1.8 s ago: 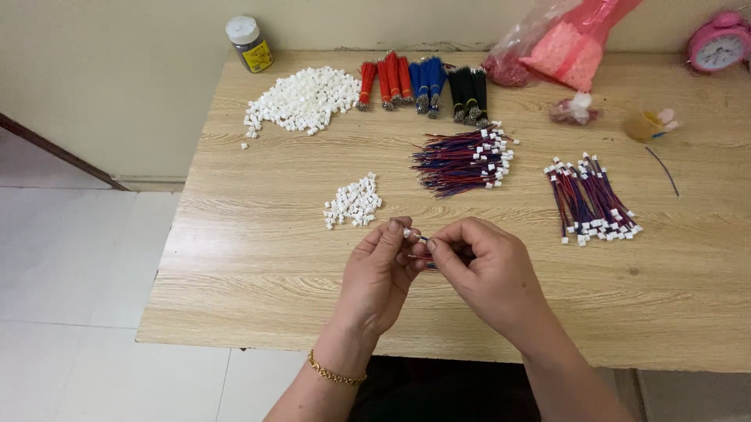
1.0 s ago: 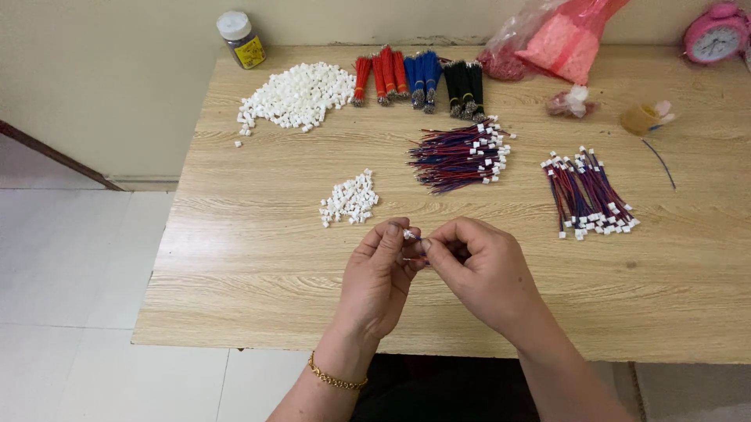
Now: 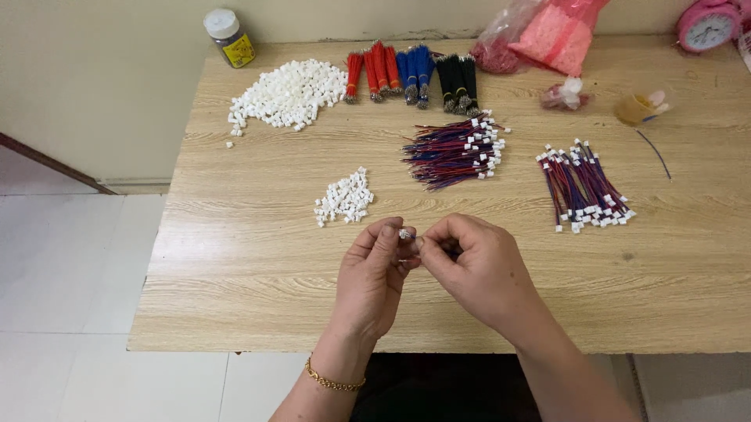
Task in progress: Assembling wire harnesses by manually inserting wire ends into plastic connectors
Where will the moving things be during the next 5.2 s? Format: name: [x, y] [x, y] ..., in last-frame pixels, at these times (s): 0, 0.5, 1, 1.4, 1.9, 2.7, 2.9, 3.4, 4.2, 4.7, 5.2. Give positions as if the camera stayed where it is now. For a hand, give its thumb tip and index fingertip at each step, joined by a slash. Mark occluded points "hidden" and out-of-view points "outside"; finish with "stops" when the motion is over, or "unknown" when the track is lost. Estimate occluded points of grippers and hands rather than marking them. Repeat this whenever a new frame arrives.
right hand: [425, 242]/[428, 249] [426, 242]/[429, 249] [425, 244]/[429, 250] [425, 244]/[426, 250] [420, 246]/[423, 249] [415, 230]/[412, 230] [415, 240]/[411, 236] [417, 238]/[421, 240] [423, 234]/[432, 242] [438, 222]/[441, 216] [486, 173]/[489, 166]

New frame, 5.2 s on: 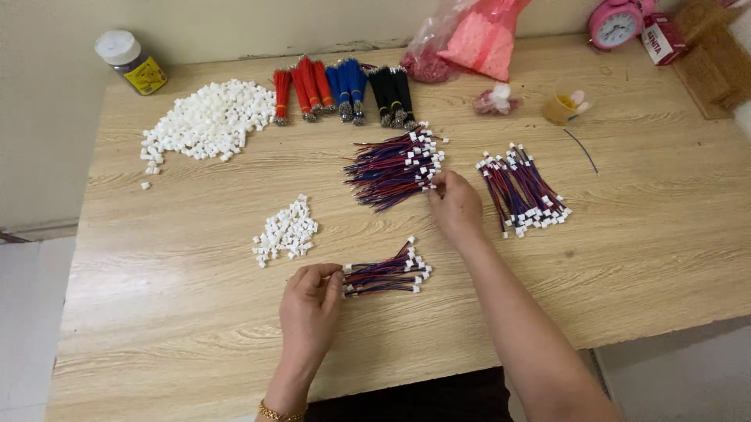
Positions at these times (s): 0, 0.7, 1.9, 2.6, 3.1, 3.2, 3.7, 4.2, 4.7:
red and blue wire harness: [407, 196] [377, 248] [354, 284] [357, 280] [361, 290] [356, 288] [354, 269] [388, 242] [376, 296]
left hand: [336, 275]/[340, 272] [382, 267]/[368, 234] [347, 288]/[352, 289] [346, 281]/[350, 275] [351, 295]/[351, 295] [344, 294]/[344, 290] [270, 273]/[259, 272] [279, 257]/[283, 259] [335, 281]/[343, 280]
right hand: [429, 192]/[432, 185] [395, 254]/[391, 239] [356, 284]/[353, 273] [367, 281]/[365, 284] [369, 286]/[364, 283] [366, 290]/[364, 289] [356, 273]/[356, 272] [389, 244]/[391, 243] [381, 300]/[379, 305]

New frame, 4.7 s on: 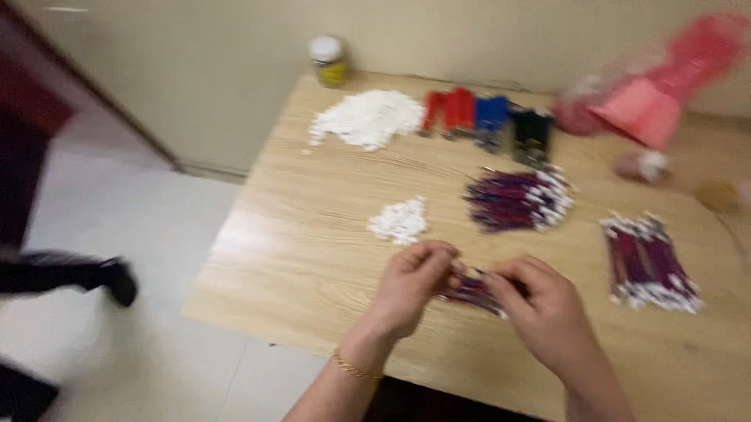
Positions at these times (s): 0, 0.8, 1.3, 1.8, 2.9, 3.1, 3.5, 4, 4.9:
left hand: [449, 253]/[454, 255] [457, 251]/[467, 254] [459, 256]/[469, 259] [465, 262]/[474, 263] [455, 255]/[463, 252] [454, 255]/[460, 250] [457, 256]/[462, 250] [458, 259]/[463, 252] [462, 260]/[469, 254]

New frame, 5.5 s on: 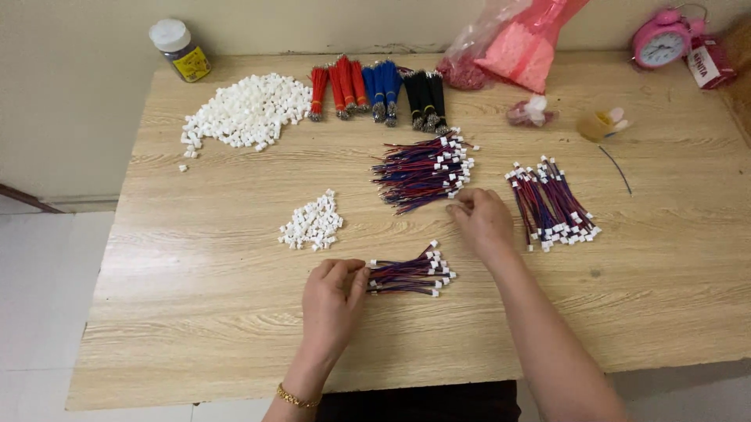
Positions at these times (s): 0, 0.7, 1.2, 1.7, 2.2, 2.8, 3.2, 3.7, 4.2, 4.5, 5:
red and blue wire harness: [425, 205] [411, 226] [419, 279] [425, 287] [420, 283] [435, 266] [414, 281] [409, 279] stops
left hand: [364, 270]/[363, 266] [384, 269]/[371, 239] [410, 282]/[414, 269] [423, 301]/[432, 289] [422, 292]/[431, 289] [388, 281]/[392, 285] [399, 287]/[400, 289] [409, 295]/[408, 282] [400, 279]/[403, 275] [402, 279]/[405, 277] [396, 279]/[404, 280]
right hand: [448, 208]/[455, 203] [439, 234]/[448, 227] [427, 302]/[430, 276] [437, 293]/[436, 286] [434, 286]/[428, 276] [483, 258]/[495, 244] [427, 287]/[425, 276] [416, 283]/[415, 282] [418, 280]/[413, 285] stops

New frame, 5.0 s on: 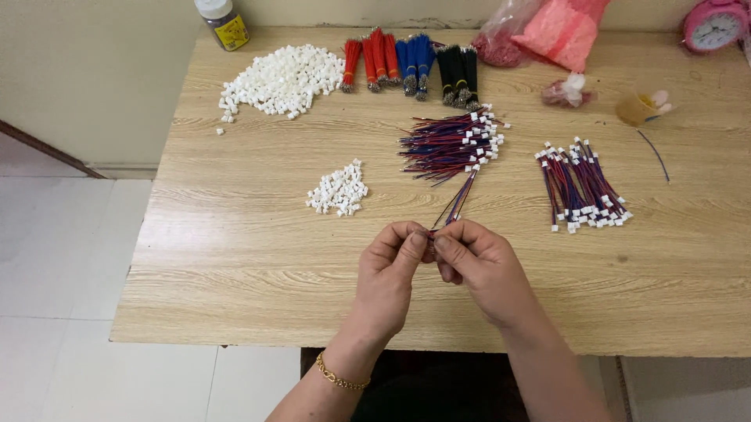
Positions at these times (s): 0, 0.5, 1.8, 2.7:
left hand: [420, 233]/[427, 236] [409, 236]/[413, 232] [408, 236]/[417, 237] [356, 213]/[355, 204]
right hand: [438, 239]/[433, 246] [431, 238]/[430, 230] [426, 246]/[427, 245] [425, 237]/[424, 240]

